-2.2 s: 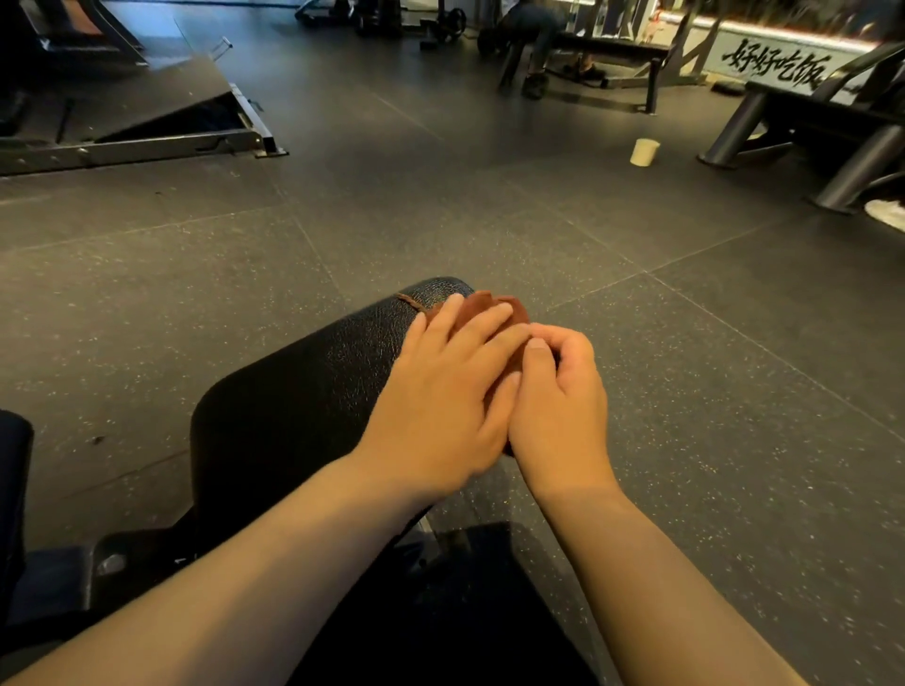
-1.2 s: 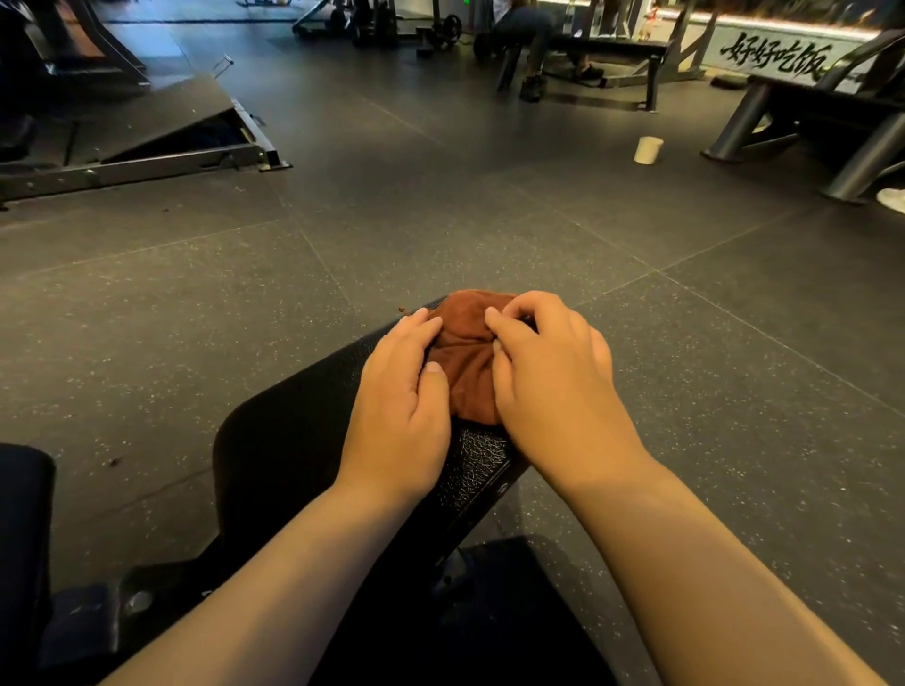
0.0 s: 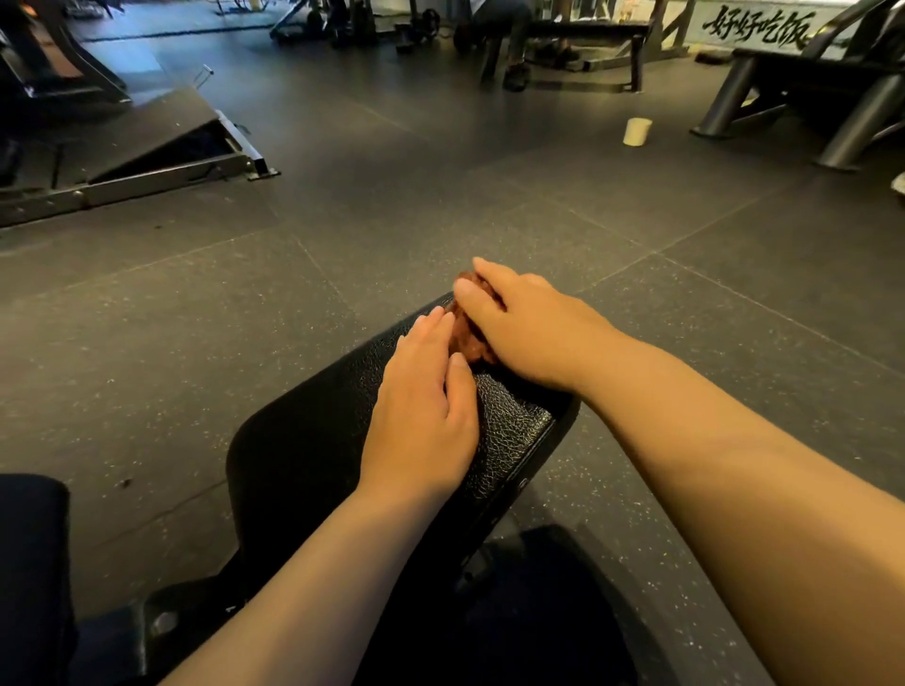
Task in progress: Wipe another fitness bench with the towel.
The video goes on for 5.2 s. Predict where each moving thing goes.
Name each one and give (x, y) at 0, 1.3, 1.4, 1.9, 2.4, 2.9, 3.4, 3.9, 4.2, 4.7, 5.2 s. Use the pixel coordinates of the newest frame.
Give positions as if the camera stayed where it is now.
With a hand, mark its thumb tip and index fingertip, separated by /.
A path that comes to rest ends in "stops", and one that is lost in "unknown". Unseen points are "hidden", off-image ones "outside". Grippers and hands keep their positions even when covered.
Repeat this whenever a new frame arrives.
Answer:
small reddish-brown towel: (478, 322) (510, 335) (494, 315) (505, 317) (504, 299) (531, 312) (553, 330) (620, 387) (516, 313) (496, 337) (505, 339)
left hand: (458, 355)/(461, 311) (462, 336)/(474, 292) (460, 335)/(469, 288) (472, 330)/(482, 286) (476, 328)/(481, 283) (486, 335)/(493, 295) (495, 339)/(496, 294) (490, 337)/(493, 296) (491, 337)/(493, 293) (471, 340)/(483, 294) (423, 460)/(426, 406)
right hand: (461, 300)/(471, 277) (521, 318)/(498, 302) (497, 291)/(479, 293) (471, 328)/(468, 264) (478, 300)/(478, 274) (537, 295)/(493, 297) (554, 316)/(518, 304) (617, 339)/(576, 340) (538, 296)/(505, 286) (508, 337)/(488, 311) (479, 367)/(477, 332)

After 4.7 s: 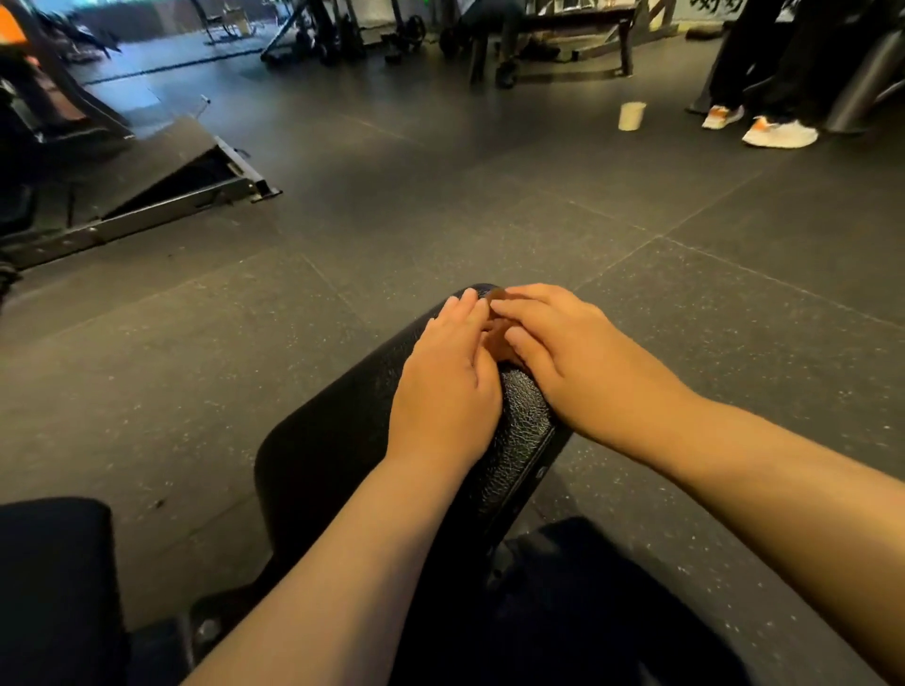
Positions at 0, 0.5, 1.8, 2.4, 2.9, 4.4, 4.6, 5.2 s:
small reddish-brown towel: (501, 334) (510, 335) (446, 413) (359, 536) (323, 533) (289, 442) (383, 402) (442, 368)
left hand: (477, 338)/(485, 293) (440, 460)/(438, 407) outside/(338, 603) outside/(289, 649) (320, 542)/(300, 501) (299, 441)/(275, 426) (409, 399)/(378, 358) (452, 390)/(441, 335)
right hand: (513, 333)/(491, 309) (486, 365)/(483, 331) (412, 462)/(410, 405) (289, 635)/(319, 521) (439, 524)/(426, 456) (458, 450)/(455, 385) (472, 443)/(472, 371) (488, 435)/(496, 365)

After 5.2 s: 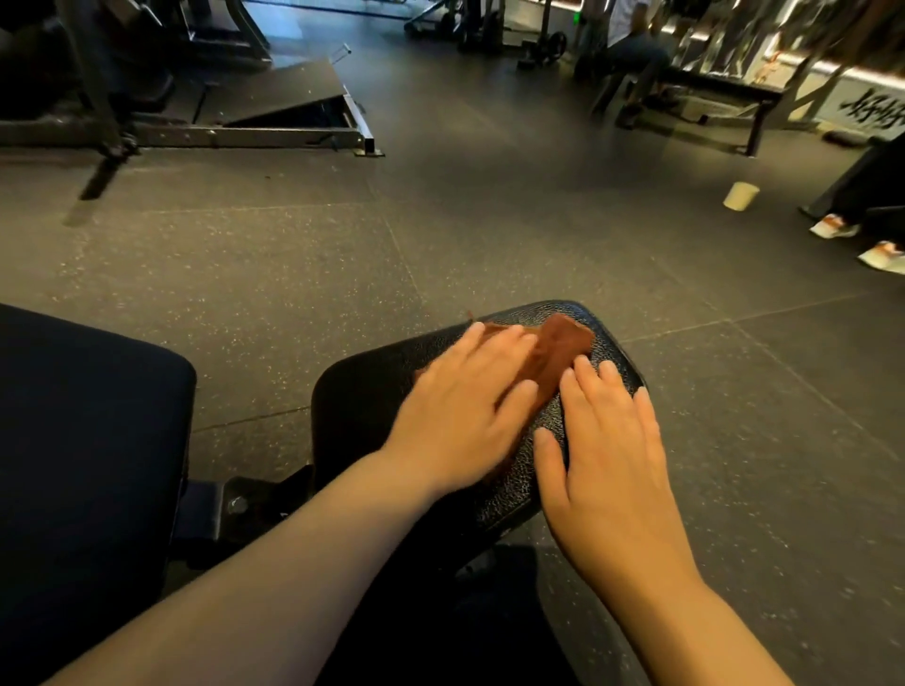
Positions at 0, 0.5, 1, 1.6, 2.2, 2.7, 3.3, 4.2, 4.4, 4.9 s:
small reddish-brown towel: (520, 361) (541, 356) (544, 347) (553, 343) (600, 362) (589, 397) (523, 340) (600, 412) (613, 399) (595, 384)
left hand: (525, 382)/(527, 332) (536, 378)/(540, 331) (556, 344)/(545, 306) (571, 337)/(564, 300) (626, 370)/(616, 328) (610, 412)/(604, 358) (536, 338)/(526, 315) (574, 404)/(583, 360) (609, 455)/(592, 395) (533, 403)/(550, 359)
right hand: (545, 431)/(569, 375) (562, 431)/(576, 374) (605, 416)/(610, 359) (621, 425)/(622, 361) (652, 438)/(653, 375) (666, 447)/(657, 391) (646, 456)/(645, 391) (628, 414)/(661, 366) (651, 416)/(668, 361) (607, 377)/(623, 343)

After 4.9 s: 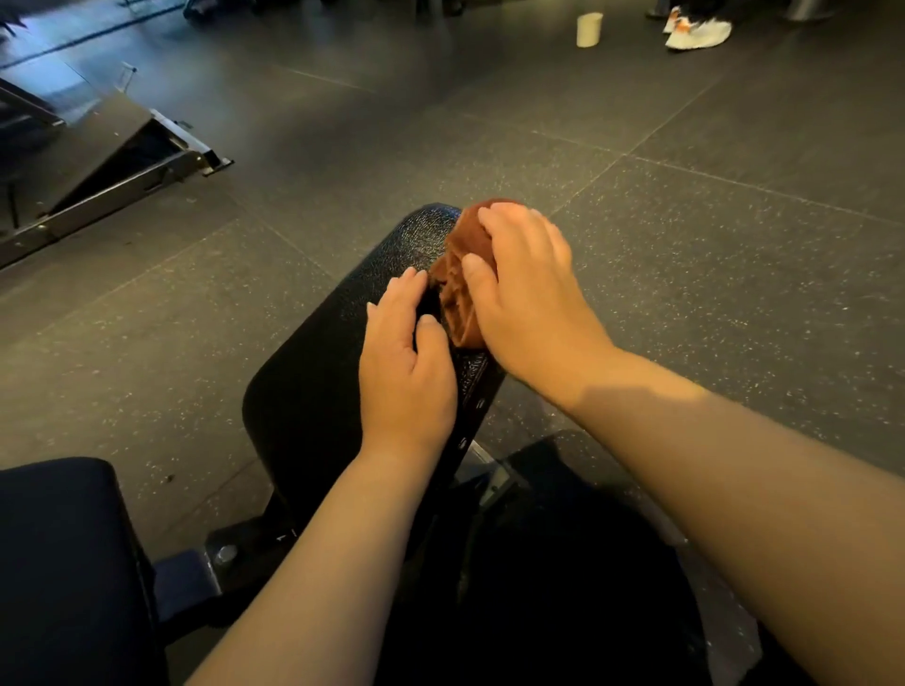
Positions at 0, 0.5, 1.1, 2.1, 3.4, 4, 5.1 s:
small reddish-brown towel: (474, 272) (502, 275) (516, 280) (524, 322) (518, 327) (512, 349) (510, 343)
left hand: (424, 319)/(421, 270) (442, 315)/(454, 270) (466, 319)/(472, 268) (477, 315)/(488, 272) (475, 320)/(488, 270) (454, 360)/(474, 304) (440, 378)/(465, 323)
right hand: (476, 259)/(481, 219) (527, 273)/(523, 249) (490, 294)/(543, 236) (506, 356)/(538, 310) (492, 366)/(522, 317) (496, 373)/(525, 321) (504, 361)/(529, 312)

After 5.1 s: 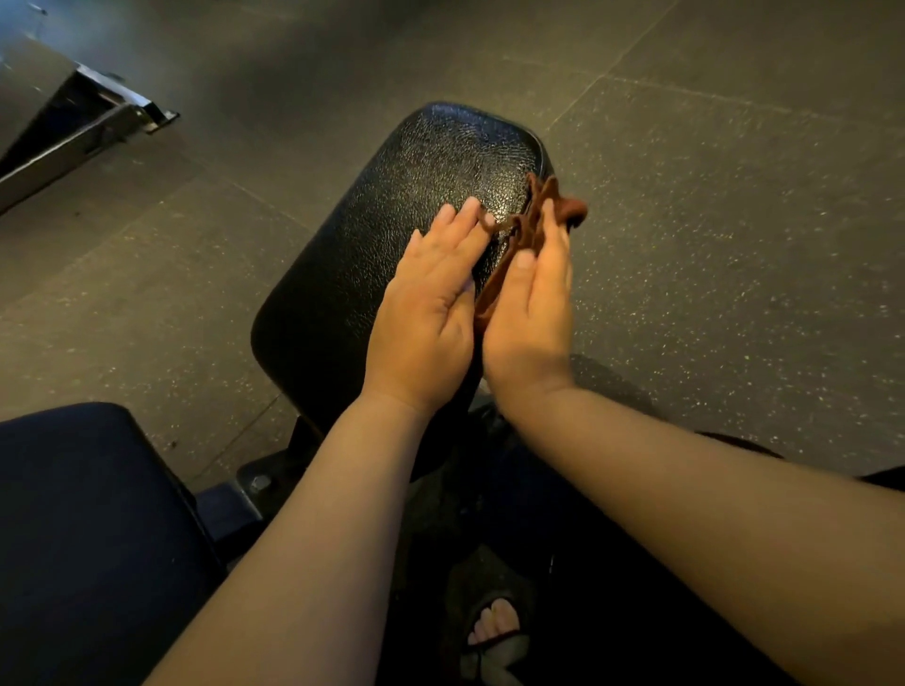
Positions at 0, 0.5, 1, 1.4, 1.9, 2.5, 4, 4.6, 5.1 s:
small reddish-brown towel: (530, 238) (519, 254) (523, 256) (520, 273) (508, 296) (511, 291) (515, 271) (488, 324) (489, 325)
left hand: (464, 279)/(484, 220) (463, 290)/(480, 230) (461, 293)/(482, 234) (459, 295)/(482, 233) (466, 293)/(484, 234) (440, 320)/(460, 262) (417, 361)/(446, 304) (422, 381)/(445, 316) (410, 384)/(433, 337)
right hand: (527, 254)/(546, 205) (514, 281)/(535, 224) (517, 281)/(535, 229) (511, 306)/(526, 262) (488, 333)/(507, 278) (498, 299)/(517, 262) (507, 293)/(533, 251) (475, 349)/(507, 292) (472, 354)/(506, 299)

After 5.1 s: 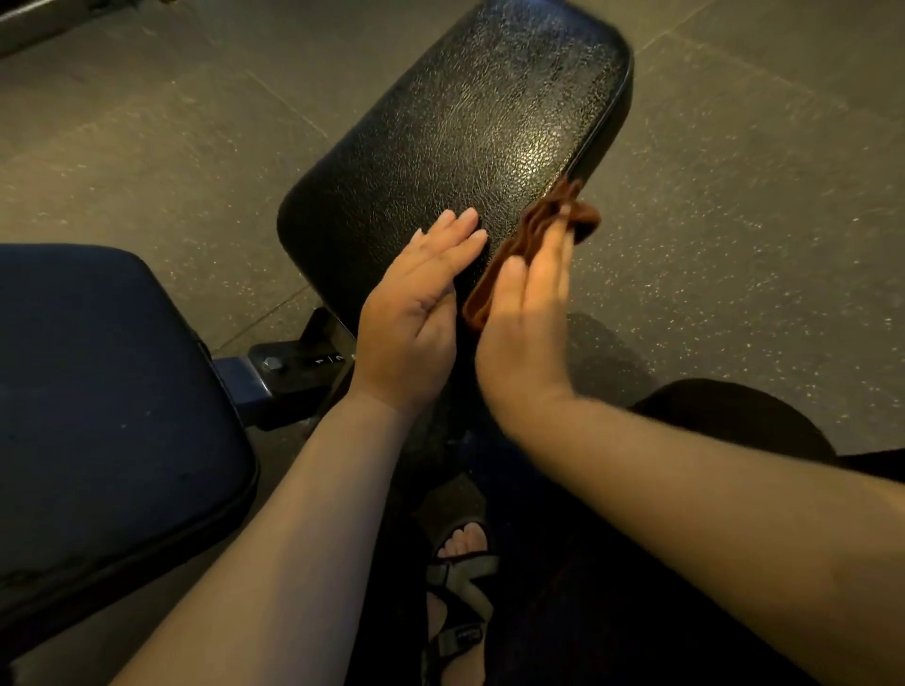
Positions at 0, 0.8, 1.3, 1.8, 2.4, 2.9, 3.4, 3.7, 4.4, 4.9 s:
small reddish-brown towel: (534, 238) (550, 217) (526, 269) (557, 204) (575, 178) (578, 172) (580, 179) (541, 232) (557, 224) (551, 241)
left hand: (443, 285)/(475, 241) (451, 283)/(480, 234) (452, 278)/(483, 228) (509, 211)/(546, 140) (507, 209)/(541, 147) (500, 214)/(539, 150) (488, 222)/(531, 161) (476, 225)/(518, 172) (443, 282)/(481, 234) (430, 301)/(460, 257)
right hand: (514, 263)/(556, 216) (536, 241)/(570, 196) (516, 289)/(544, 237) (535, 241)/(567, 180) (569, 190)/(606, 130) (571, 192)/(606, 126) (572, 198)/(604, 138) (519, 274)/(551, 209) (537, 243)/(566, 205) (534, 262)/(554, 221)

